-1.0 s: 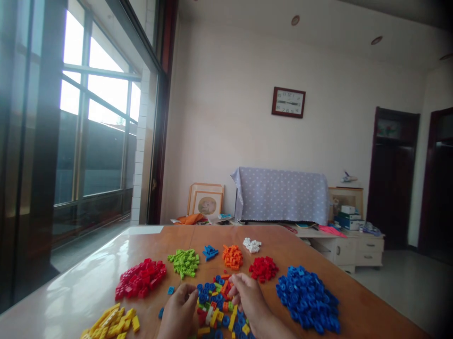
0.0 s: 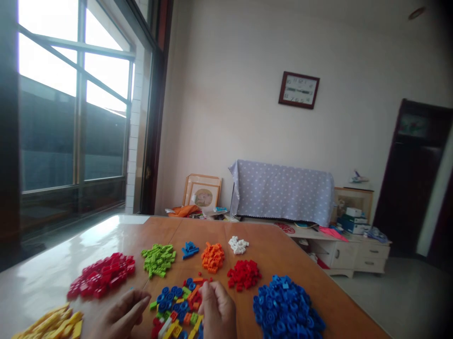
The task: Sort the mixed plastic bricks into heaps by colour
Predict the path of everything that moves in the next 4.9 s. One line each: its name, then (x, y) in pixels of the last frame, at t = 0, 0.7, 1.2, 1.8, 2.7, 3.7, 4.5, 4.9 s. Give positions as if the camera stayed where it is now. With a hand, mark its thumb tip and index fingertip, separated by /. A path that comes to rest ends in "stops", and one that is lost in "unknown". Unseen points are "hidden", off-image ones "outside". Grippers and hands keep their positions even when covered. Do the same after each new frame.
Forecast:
left hand: (153, 301)/(147, 309) (150, 297)/(146, 306) (147, 315)/(155, 307) (144, 319)/(155, 305) (156, 316)/(161, 309) (150, 311)/(160, 294) (157, 304)/(159, 289) (155, 305)/(156, 290)
right hand: (208, 282)/(203, 304) (221, 282)/(215, 295) (226, 278)/(223, 288) (220, 283)/(219, 299) (189, 310)/(189, 320) (171, 301)/(171, 304) (167, 257)/(167, 266) (177, 271)/(177, 276)

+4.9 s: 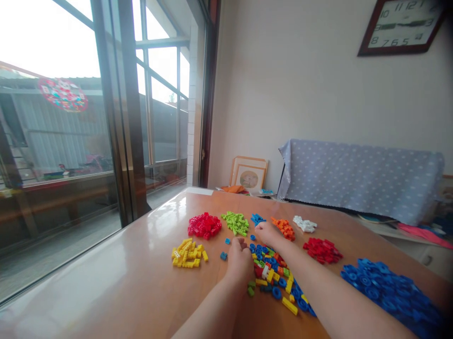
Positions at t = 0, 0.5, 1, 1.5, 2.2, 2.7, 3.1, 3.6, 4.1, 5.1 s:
small yellow brick: (317, 288) (317, 288) (317, 288) (317, 288) (317, 288) (317, 288) (317, 288) (317, 287) (320, 285) (284, 263)
right hand: (256, 231)/(256, 235) (255, 238)/(255, 238) (304, 255)/(300, 252) (392, 279)/(389, 275) (391, 278)/(384, 272) (335, 284)/(328, 286) (327, 293)/(319, 289) (329, 293)/(320, 292) (328, 292)/(323, 290) (293, 265)/(289, 268)

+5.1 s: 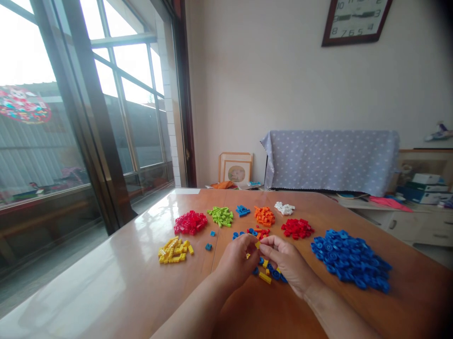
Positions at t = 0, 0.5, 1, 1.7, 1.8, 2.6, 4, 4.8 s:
small yellow brick: (258, 245) (221, 226) hidden hidden hidden hidden hidden hidden
left hand: (257, 252)/(260, 250) (223, 231)/(224, 224) unknown
right hand: (262, 245)/(261, 248) (278, 240)/(277, 245) (284, 237)/(282, 243) (285, 237)/(281, 241) (286, 236)/(281, 241) (282, 238)/(281, 247) stops

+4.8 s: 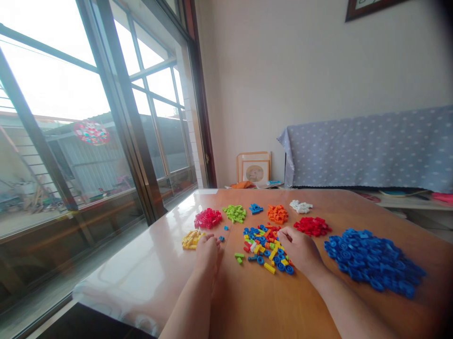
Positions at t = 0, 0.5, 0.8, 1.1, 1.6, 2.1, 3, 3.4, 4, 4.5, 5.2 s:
right hand: (281, 233)/(282, 242) (280, 234)/(282, 242) (280, 234)/(282, 243) (279, 234)/(280, 241) (279, 234)/(281, 241) (279, 238)/(279, 245) (270, 251)/(269, 256) (268, 247)/(265, 247) (346, 230)/(343, 230) (361, 230)/(363, 226) (275, 262)/(276, 265)

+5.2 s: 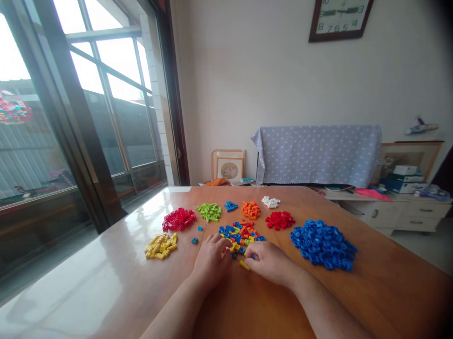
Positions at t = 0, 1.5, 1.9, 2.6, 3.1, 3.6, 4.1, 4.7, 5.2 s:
long yellow brick: (244, 265) (242, 264) (209, 233) (169, 233) (178, 235) (175, 236) hidden hidden hidden
left hand: (227, 251)/(233, 250) (236, 270)/(240, 269) (205, 241)/(206, 241) (171, 233)/(167, 235) (165, 237)/(164, 235) (167, 233)/(162, 226) (178, 233)/(181, 228) (173, 236)/(179, 233) (180, 241)/(182, 237)
right hand: (250, 260)/(251, 263) (247, 268)/(249, 269) (244, 258)/(244, 257) (245, 256)/(245, 260) (244, 255)/(246, 260) (245, 253)/(246, 258) stops

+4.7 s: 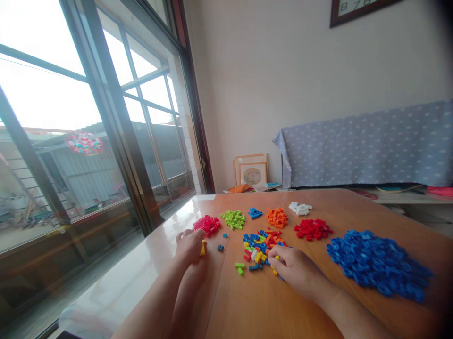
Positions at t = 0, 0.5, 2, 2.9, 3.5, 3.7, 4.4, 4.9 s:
white brick: hidden hidden hidden hidden (262, 247) (265, 249) (279, 235) (274, 227)
left hand: (201, 241)/(206, 238) (207, 246)/(209, 242) (248, 249)/(253, 248) (252, 251)/(252, 254) (261, 246)/(259, 243) (262, 246)/(260, 243) (245, 238)/(248, 239) (244, 239)/(247, 239)
right hand: (273, 260)/(273, 265) (272, 259)/(273, 265) (291, 235)/(288, 234) (282, 242)/(280, 246) (270, 252)/(263, 241) (268, 252)/(264, 249) (280, 238)/(280, 238) (275, 229)/(276, 229)

